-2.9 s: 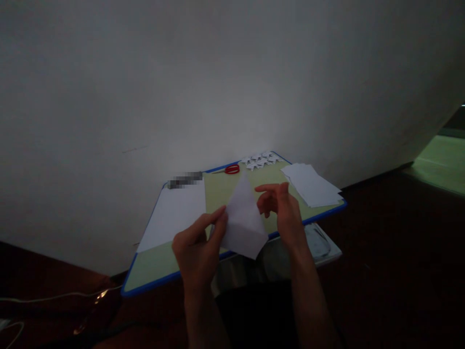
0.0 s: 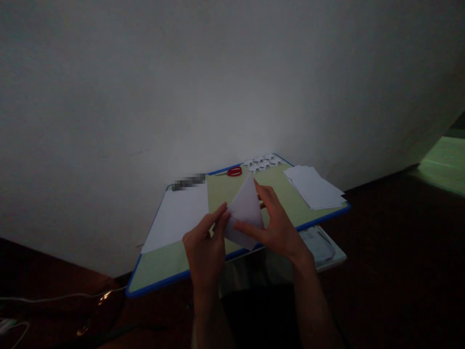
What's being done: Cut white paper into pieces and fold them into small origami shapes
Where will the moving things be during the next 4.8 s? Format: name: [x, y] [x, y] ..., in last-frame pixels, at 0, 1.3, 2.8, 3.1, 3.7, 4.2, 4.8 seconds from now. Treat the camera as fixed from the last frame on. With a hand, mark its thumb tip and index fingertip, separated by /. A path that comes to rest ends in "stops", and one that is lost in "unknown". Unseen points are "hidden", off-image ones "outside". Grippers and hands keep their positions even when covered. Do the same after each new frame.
folded white paper: [245, 212] [239, 213] [229, 243] [222, 246] [233, 210] [232, 215] [238, 221]
left hand: [229, 214]/[226, 205] [210, 211]/[218, 205] [199, 223]/[192, 231] [185, 225]/[177, 235] [214, 215]/[220, 206] [213, 210]/[217, 204] [222, 216]/[223, 202]
right hand: [235, 223]/[247, 181] [251, 209]/[250, 205] [257, 239]/[260, 243] [258, 239]/[261, 242] [260, 203]/[262, 207] [250, 208]/[250, 203] [244, 209]/[240, 208]

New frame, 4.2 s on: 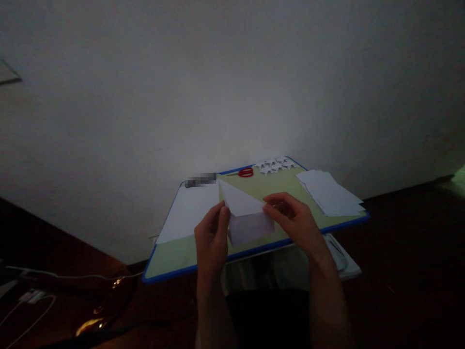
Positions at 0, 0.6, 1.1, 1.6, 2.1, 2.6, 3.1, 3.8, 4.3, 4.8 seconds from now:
folded white paper: [245, 213] [250, 219] [259, 224] [258, 235] [261, 223] [263, 221] [261, 207] [247, 216] [243, 217] [239, 228]
left hand: [228, 206]/[231, 201] [235, 213]/[237, 200] [246, 225]/[243, 214] [242, 226]/[244, 219] [245, 223]/[249, 211] [244, 219]/[254, 208] [253, 224]/[252, 207] [241, 215]/[226, 194] [238, 213]/[233, 204] [219, 212]/[219, 202]
right hand: [263, 208]/[263, 203] [257, 208]/[253, 208] [267, 211]/[271, 206] [274, 211]/[277, 208] [278, 199]/[276, 181] [273, 193]/[285, 189] [272, 204]/[268, 186] [256, 212]/[255, 203] [253, 217]/[248, 208] [251, 222]/[244, 215]

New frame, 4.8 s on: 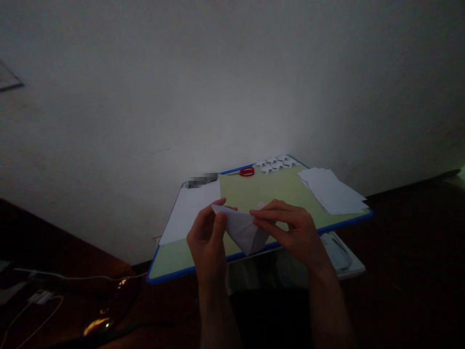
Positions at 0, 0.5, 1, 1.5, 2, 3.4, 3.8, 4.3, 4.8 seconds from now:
folded white paper: [243, 228] [242, 232] [242, 230] [250, 237] [253, 235] [259, 217] [261, 219] [267, 206] [276, 198]
left hand: [222, 212]/[222, 202] [215, 211]/[218, 210] [212, 209]/[217, 206] [216, 213]/[220, 215] [224, 211]/[229, 219] [250, 206]/[252, 222] [250, 207]/[252, 220] [253, 215]/[252, 220] [234, 212]/[242, 209]
right hand: [254, 221]/[247, 215] [255, 225]/[247, 219] [256, 223]/[248, 217] [263, 224]/[256, 223] [262, 221]/[256, 219] [271, 204]/[268, 198] [270, 202]/[270, 196] [279, 198]/[282, 190] [290, 191]/[297, 184]

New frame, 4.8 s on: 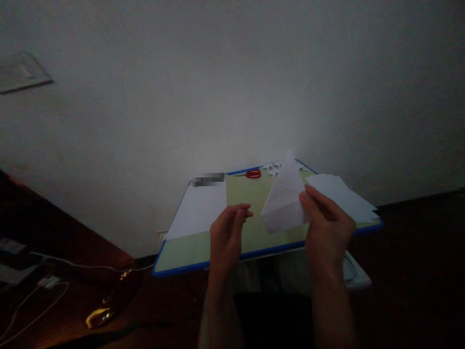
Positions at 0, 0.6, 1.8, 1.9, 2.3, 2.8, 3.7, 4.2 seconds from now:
folded white paper: [285, 200] [274, 215] [271, 265] [272, 263] [269, 247] [263, 248] [259, 248] [268, 240]
left hand: [244, 211]/[251, 209] [254, 221]/[256, 227] [243, 256]/[246, 268] [238, 257]/[240, 270] [241, 247]/[243, 257] [243, 251]/[246, 244] [235, 256]/[237, 265] [246, 253]/[245, 236]
right hand: [300, 194]/[307, 187] [301, 201]/[326, 176] [303, 246]/[307, 254] [316, 234]/[320, 243] [285, 230]/[281, 219] [282, 238]/[283, 241] [283, 231]/[287, 233] [272, 207]/[271, 207]

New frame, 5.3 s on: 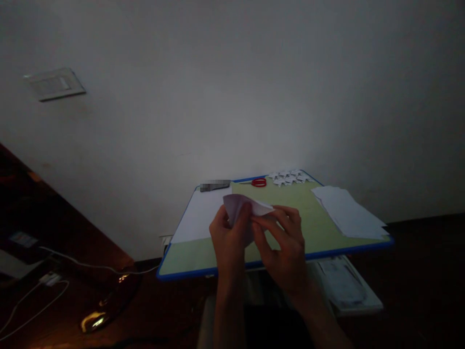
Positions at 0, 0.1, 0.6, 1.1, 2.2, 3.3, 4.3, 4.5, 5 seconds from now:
folded white paper: [245, 209] [247, 212] [247, 227] [248, 235] [254, 230] [259, 239] [261, 244] [264, 241] [271, 251]
left hand: [251, 203]/[245, 205] [248, 199]/[244, 200] [242, 218]/[237, 212] [244, 232]/[242, 220] [254, 223]/[244, 206] [247, 221]/[248, 224] [250, 228]/[249, 232] [254, 228]/[253, 227] [258, 234]/[257, 237]
right hand: [258, 225]/[252, 223] [258, 225]/[260, 224] [254, 222]/[249, 214] [261, 229]/[250, 220] [262, 222]/[254, 213] [265, 228]/[256, 219] [266, 233]/[257, 228] [271, 227]/[263, 221] [277, 236]/[270, 233]

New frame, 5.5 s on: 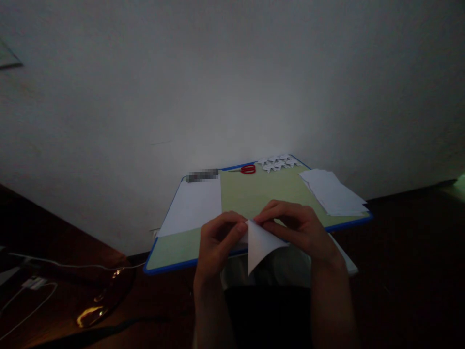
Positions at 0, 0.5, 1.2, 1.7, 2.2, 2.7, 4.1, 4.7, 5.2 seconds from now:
folded white paper: [260, 242] [265, 251] [264, 247] [257, 237] [256, 231] [265, 230] [253, 240] [259, 221] [261, 225]
left hand: [247, 224]/[246, 227] [254, 232]/[257, 237] [258, 239]/[260, 232] [250, 230]/[253, 226] [251, 226]/[255, 227] [254, 227]/[255, 227] [238, 220]/[238, 227] [244, 219]/[242, 235] [246, 225]/[242, 240]
right hand: [263, 227]/[256, 223] [260, 231]/[261, 233] [263, 226]/[266, 231] [259, 232]/[253, 219] [257, 222]/[258, 224] [271, 212]/[274, 217] [261, 225]/[260, 227] [271, 202]/[268, 203] [257, 224]/[256, 201]

